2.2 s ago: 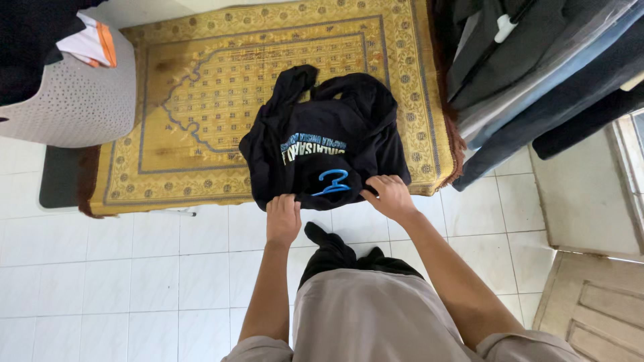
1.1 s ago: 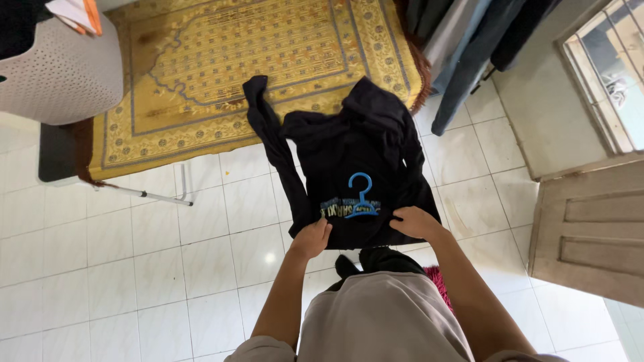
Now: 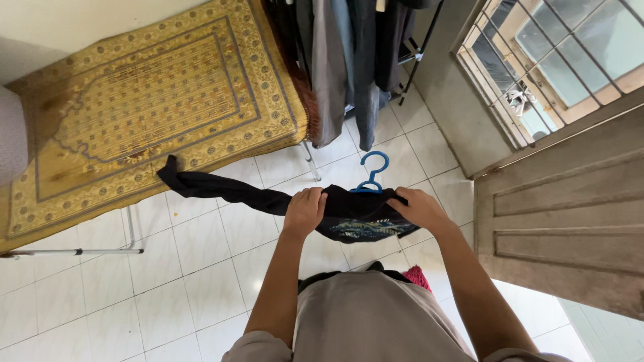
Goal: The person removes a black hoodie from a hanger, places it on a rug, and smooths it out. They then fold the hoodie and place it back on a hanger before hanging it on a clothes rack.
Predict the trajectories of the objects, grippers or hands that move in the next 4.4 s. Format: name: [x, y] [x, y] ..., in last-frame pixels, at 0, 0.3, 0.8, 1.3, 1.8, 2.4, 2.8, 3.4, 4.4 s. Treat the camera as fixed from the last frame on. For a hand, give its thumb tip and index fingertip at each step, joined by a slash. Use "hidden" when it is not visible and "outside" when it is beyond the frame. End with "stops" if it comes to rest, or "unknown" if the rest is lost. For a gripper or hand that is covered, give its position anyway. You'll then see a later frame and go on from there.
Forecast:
black printed long-sleeve shirt with blue hanger: [362, 216] [383, 183] [411, 158] [441, 117] [439, 101] [475, 82] [462, 52] [441, 27] outside
left hand: [325, 195]/[321, 193] [351, 163]/[350, 150] [388, 108]/[371, 106] [450, 52]/[434, 47] [463, 25]/[451, 20] [440, 29]/outside [443, 23]/outside outside outside
right hand: [388, 202]/[400, 202] [425, 170]/[435, 167] [468, 119]/[477, 125] [523, 50]/[527, 51] [515, 38]/[530, 43] [566, 13]/[574, 21] [528, 19]/[534, 18] outside outside

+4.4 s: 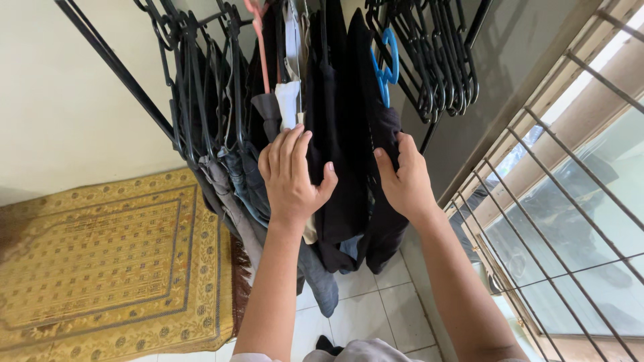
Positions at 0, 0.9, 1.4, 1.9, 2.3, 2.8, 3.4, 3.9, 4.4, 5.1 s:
black printed long-sleeve shirt with blue hanger: [382, 171] [364, 125] [357, 119] [356, 122] [354, 124] [356, 145] stops
left hand: [328, 159]/[305, 131] [335, 106]/[292, 64] [335, 108]/[298, 67] [333, 108]/[300, 68] [330, 107]/[297, 66] [327, 173]/[307, 133] [344, 302]/[333, 280] [326, 336]/[318, 315] outside/[244, 352] outside/[153, 358]
right hand: [378, 150]/[393, 138] [358, 71]/[361, 77] [346, 48]/[348, 60] [339, 45]/[343, 55] [335, 66]/[344, 51] [338, 162]/[348, 134] [386, 282]/[385, 273] [372, 314]/[370, 309] [294, 349]/[296, 340] [192, 353]/[197, 345]

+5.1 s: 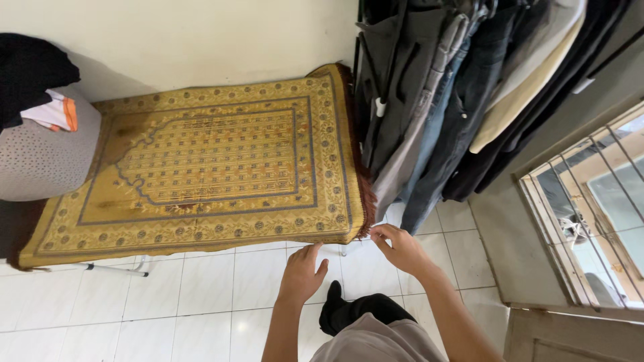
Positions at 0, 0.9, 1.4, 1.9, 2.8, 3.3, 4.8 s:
black sweatshirt with colorful print and white tag: [35, 68] [35, 68] [35, 68] [35, 68] [35, 68] [35, 68] [10, 103]
left hand: [327, 260]/[320, 242] [205, 243]/[199, 230] [153, 242]/[149, 231] [102, 229]/[104, 215] [76, 188]/[77, 180] [3, 151]/outside [5, 153]/[18, 129]
right hand: [375, 238]/[373, 234] [240, 219]/[243, 219] [173, 222]/[181, 222] [138, 205]/[148, 206] [111, 183]/[118, 183] [63, 159]/[69, 159] outside

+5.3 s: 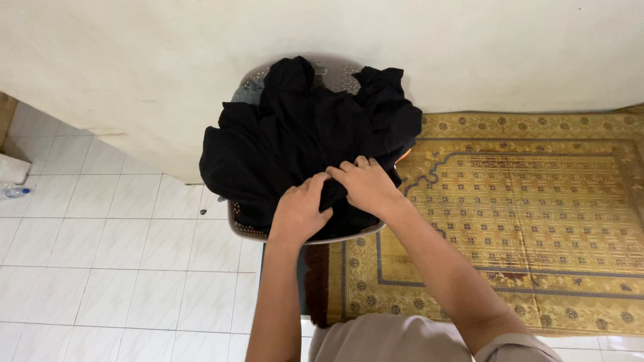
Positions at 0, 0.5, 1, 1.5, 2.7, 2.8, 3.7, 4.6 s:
black sweatshirt with colorful print and white tag: [312, 146] [325, 160] [328, 167] [417, 167] [557, 221] [545, 221] [538, 224] [524, 230]
left hand: [329, 211]/[324, 179] [306, 221]/[313, 195] [356, 231]/[312, 171] [424, 223]/[400, 168] [532, 263]/[517, 225] [530, 270]/[516, 234] [473, 236]/[471, 214] [506, 281]/[501, 269]
right hand: [356, 192]/[330, 166] [339, 224]/[330, 167] [361, 205]/[348, 162] [466, 213]/[472, 177] [638, 249]/outside [608, 260]/[631, 227] [538, 290]/[546, 254] [572, 275]/[575, 274]

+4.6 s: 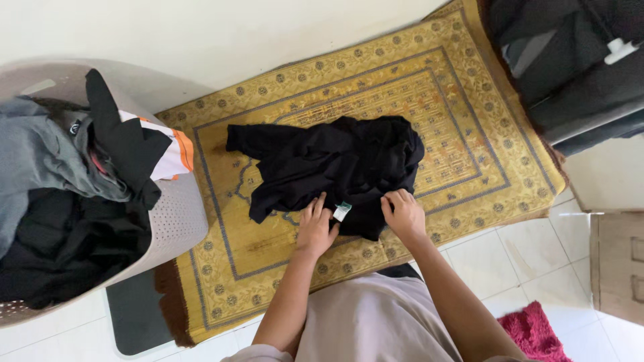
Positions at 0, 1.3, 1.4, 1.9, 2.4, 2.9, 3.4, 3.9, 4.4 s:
black sweatshirt with colorful print and white tag: [340, 169] [342, 111] [340, 120] [337, 145] [341, 151] [340, 153] [337, 151] [345, 155] [339, 154]
left hand: [338, 224]/[330, 214] [302, 131]/[295, 134] [292, 138]/[284, 139] [357, 174]/[336, 165] [370, 185]/[365, 171] [371, 188]/[363, 188] [335, 192]/[339, 190] [338, 186]/[338, 181] [349, 187]/[340, 185]
right hand: [383, 198]/[388, 195] [409, 83]/[398, 89] [411, 88]/[403, 95] [399, 157]/[400, 151] [415, 166]/[422, 150] [403, 160]/[400, 155] [397, 160]/[396, 165] [411, 132]/[409, 138] [401, 168]/[405, 159]

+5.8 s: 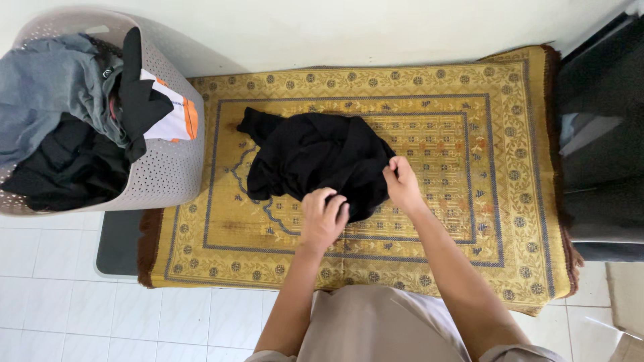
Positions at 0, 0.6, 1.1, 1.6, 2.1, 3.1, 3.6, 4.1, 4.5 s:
black sweatshirt with colorful print and white tag: [322, 164] [334, 172] [330, 171] [330, 171] [328, 174] [373, 157] [377, 151] [381, 154] [384, 155]
left hand: [346, 202]/[340, 194] [328, 196]/[325, 184] [326, 185]/[324, 182] [321, 181]/[316, 175] [340, 195]/[320, 168] [366, 183]/[348, 157] [380, 193]/[388, 181] [389, 186]/[387, 166] [369, 169]/[363, 168]
right hand: [385, 168]/[391, 169] [410, 161]/[419, 161] [395, 175]/[401, 172] [380, 185]/[379, 173] [403, 160]/[396, 160] [438, 165]/[442, 165] [409, 188]/[405, 175] [410, 167]/[412, 164] [435, 151]/[438, 146]

